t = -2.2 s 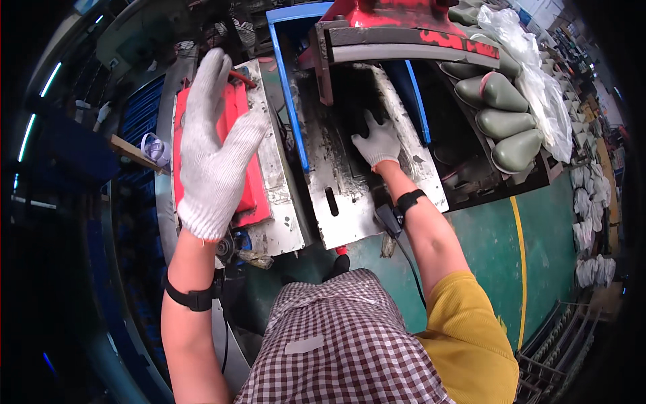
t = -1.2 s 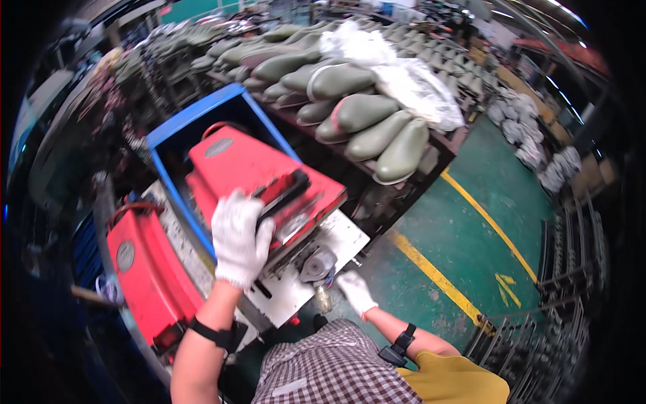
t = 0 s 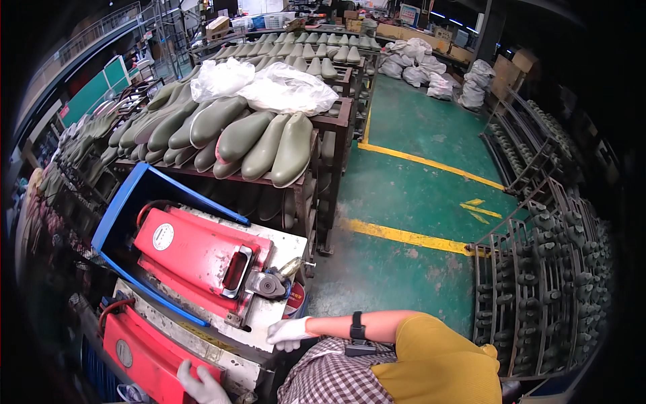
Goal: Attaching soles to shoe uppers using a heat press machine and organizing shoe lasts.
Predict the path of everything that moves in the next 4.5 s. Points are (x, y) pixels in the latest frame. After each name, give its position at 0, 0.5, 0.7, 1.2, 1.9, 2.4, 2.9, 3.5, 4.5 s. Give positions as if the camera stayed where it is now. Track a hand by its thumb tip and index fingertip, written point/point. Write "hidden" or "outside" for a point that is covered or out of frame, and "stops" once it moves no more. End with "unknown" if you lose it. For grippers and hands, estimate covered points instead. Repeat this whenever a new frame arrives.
red press lid with black handle: (151, 359) (150, 365) (153, 371) (210, 378) (210, 378) (177, 375) (152, 371) stops
left hand: (202, 367)/(189, 359) (207, 393)/(200, 397) (208, 390)/(204, 397) (200, 387)/(206, 395) (197, 391)/(202, 399) (197, 382)/(202, 390) (203, 386)/(199, 385) (210, 384)/(207, 387) (197, 390)/(191, 388)
right hand: (268, 339)/(273, 342) outside/(250, 399) outside/(242, 395) (228, 390)/(227, 383) (236, 374)/(233, 373) (233, 382)/(234, 379) outside/(234, 391) (242, 400)/(245, 384) outside

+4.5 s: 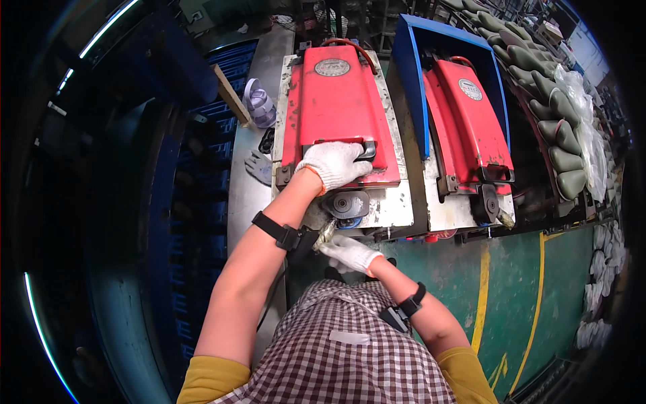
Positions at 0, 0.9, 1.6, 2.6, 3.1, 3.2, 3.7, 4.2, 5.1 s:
red press lid with black handle: (338, 111) (356, 28) (370, 37) hidden hidden hidden hidden hidden hidden
metal latch with taped lever: (341, 212) (319, 215) (319, 215) (325, 220) (328, 223) (335, 224) (346, 224) (318, 219) (346, 204)
black shoe on green last: hidden (334, 119) (242, 205) (189, 241) (188, 236) (188, 236) (188, 236) (188, 236) hidden
black shoe on green last: hidden hidden hidden hidden hidden hidden (192, 320) (223, 295) (344, 124)
left hand: (369, 167)/(354, 159) (297, 81)/(278, 30) (242, 222)/(249, 211) (193, 242)/(194, 249) (233, 286)/(219, 292) (213, 302)/(210, 316) (193, 311)/(198, 312) (229, 311)/(232, 298) (237, 119)/(204, 89)
right hand: (319, 243)/(325, 251) (335, 139)/(349, 112) (317, 197)/(318, 175) (347, 195)/(346, 190) (344, 193)/(349, 192) (351, 194)/(355, 193) (356, 190)/(361, 193) (334, 200)/(332, 192) (332, 141)/(340, 118)

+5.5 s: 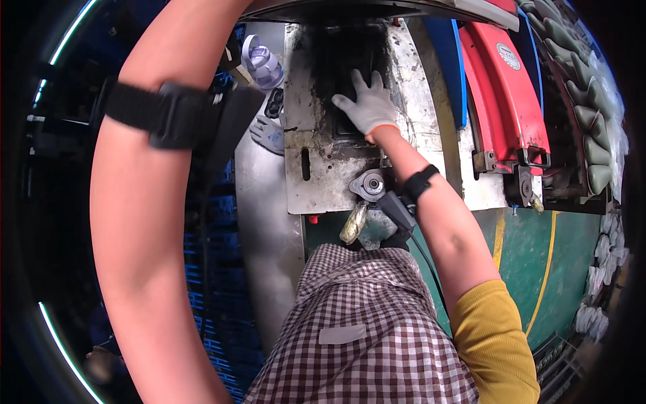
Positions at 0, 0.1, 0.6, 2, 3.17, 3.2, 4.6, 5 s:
red press lid with black handle: hidden (395, 8) (361, 64) (342, 81) stops
metal latch with taped lever: (527, 190) (527, 190) (527, 190) (515, 196) (515, 202) stops
black shoe on green last: hidden hidden hidden hidden (548, 134) (550, 139) (193, 244) (167, 210)
right hand: (340, 99)/(360, 72) (359, 102)/(379, 80) (374, 237)/(367, 229) (506, 222)/(518, 209) (550, 144)/(522, 133) (548, 148)/(520, 136) (361, 214)/(353, 192) (265, 248)/(262, 233)

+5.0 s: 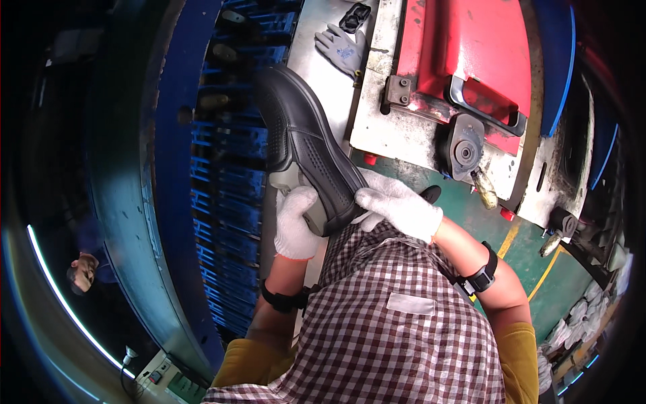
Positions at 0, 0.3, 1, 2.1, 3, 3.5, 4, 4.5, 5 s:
red press lid with black handle: (469, 56) (469, 56) (469, 56) (469, 56) (469, 56) (469, 56) (477, 34) stops
metal latch with taped lever: (469, 160) (469, 160) (469, 160) (477, 159) (463, 150) (461, 147) (463, 157) stops
black shoe on green last: (308, 151) (336, 166) (339, 190) (227, 127) (218, 138) stops
left hand: (304, 193)/(322, 168) (302, 177)/(316, 154) (309, 188)/(322, 169) (216, 118)/(220, 125) (357, 153)/(341, 129) (375, 122)/(354, 91) (497, 126)/(489, 107) (508, 137)/(484, 115) (511, 137)/(486, 115)
right hand: (354, 197)/(342, 174) (367, 195)/(348, 172) (355, 197)/(352, 183) (488, 181)/(489, 166) (474, 168)/(479, 159) (469, 164)/(474, 156) (470, 162)/(475, 156) (459, 167)/(468, 159) (461, 165)/(472, 162)

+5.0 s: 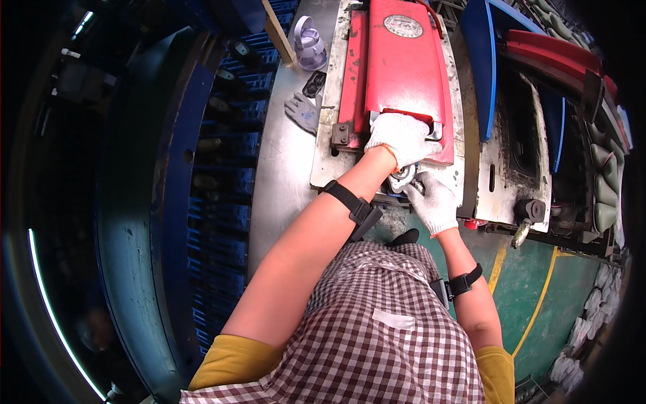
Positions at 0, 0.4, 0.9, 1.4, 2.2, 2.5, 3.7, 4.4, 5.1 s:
red press lid with black handle: (558, 61) (558, 61) (558, 61) (558, 61) (558, 61) (558, 61) (596, 82) (544, 111) (529, 112)
red press lid with black handle: (400, 75) (395, 77) (394, 103) stops
metal latch with taped lever: (404, 178) (413, 185) (422, 172) (425, 174) (360, 173) stops
black shoe on green last: hidden hidden (209, 260) (208, 265) (466, 147) (515, 141) (508, 123) hidden hidden
left hand: (439, 148)/(417, 139) (409, 157)/(412, 143) (200, 261)/(208, 266) (202, 266)/(208, 260) (450, 196)/(440, 158) (504, 166)/(484, 112) unknown
right hand: (407, 188)/(418, 184) (409, 187)/(418, 179) (431, 192)/(437, 179) (434, 194)/(438, 183) (489, 196)/(485, 151) (521, 163)/(526, 140) (503, 138)/(517, 115) (504, 239)/(493, 233) (524, 244)/(519, 244)

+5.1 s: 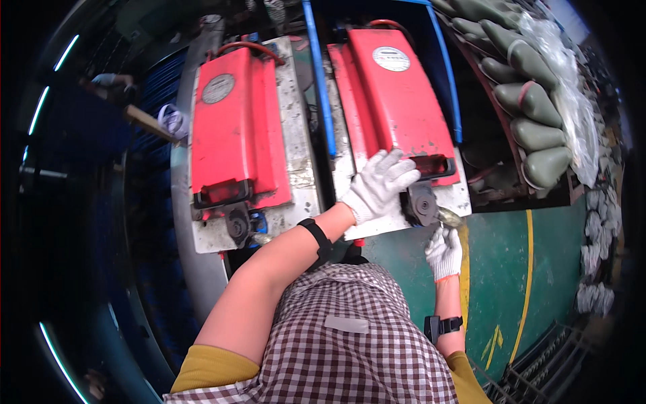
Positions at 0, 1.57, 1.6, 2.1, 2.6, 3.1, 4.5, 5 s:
red press lid with black handle: (394, 106) (374, 113) stops
red press lid with black handle: (237, 131) (210, 132) (207, 129) (160, 88) (138, 119) stops
black shoe on green last: hidden hidden hidden (232, 135) (256, 160) (227, 248) (227, 260) (203, 265)
left hand: (396, 189)/(413, 174) (233, 178)/(227, 171) (228, 172)/(223, 163) (138, 111)/(114, 81) (138, 191)/(122, 167) (189, 214)/(201, 202) (182, 231)/(185, 226) (173, 267)/(195, 252)
right hand: (455, 228)/(447, 230) (243, 256)/(254, 259) (245, 256)/(257, 259) (226, 159)/(244, 124) (280, 186)/(278, 171) (261, 276)/(252, 243) (246, 248)/(220, 261) (214, 247)/(198, 265)

